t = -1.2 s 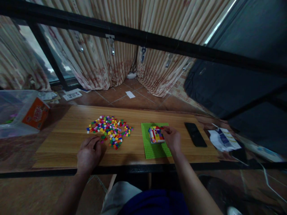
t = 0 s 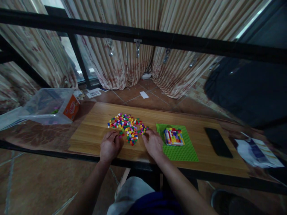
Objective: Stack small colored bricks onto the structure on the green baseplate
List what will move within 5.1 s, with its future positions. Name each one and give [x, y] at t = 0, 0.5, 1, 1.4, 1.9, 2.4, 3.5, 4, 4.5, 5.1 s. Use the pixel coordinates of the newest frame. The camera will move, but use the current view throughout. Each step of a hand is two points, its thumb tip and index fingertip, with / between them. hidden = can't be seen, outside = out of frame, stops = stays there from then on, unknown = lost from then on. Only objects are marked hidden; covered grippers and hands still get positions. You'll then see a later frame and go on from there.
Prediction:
small toy brick: [143, 134] [147, 136] [182, 133] [179, 132] [179, 132] hidden hidden hidden hidden hidden
small toy brick: hidden hidden hidden hidden hidden hidden hidden [141, 133] [154, 137] [181, 132]
right hand: [144, 135]/[145, 134] [148, 137]/[145, 137] [183, 135]/[180, 133] [181, 133]/[179, 132] [182, 134]/[177, 132] [183, 132]/[181, 131] [164, 133]/[162, 132] [143, 134]/[139, 135] [156, 140]/[152, 138] [182, 133]/[180, 133]

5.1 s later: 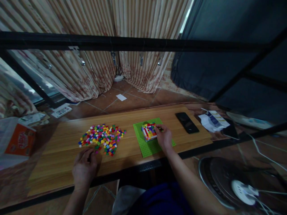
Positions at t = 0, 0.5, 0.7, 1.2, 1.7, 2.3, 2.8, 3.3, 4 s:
small toy brick: hidden hidden hidden hidden hidden [117, 141] [148, 131] [156, 126] [157, 125]
right hand: [156, 127]/[155, 127] [156, 127]/[156, 128] [156, 125]/[156, 127] [154, 124]/[156, 126] [147, 128]/[147, 127] [118, 142]/[117, 144] [150, 133]/[147, 132] [156, 126]/[155, 126] [157, 126]/[157, 123]

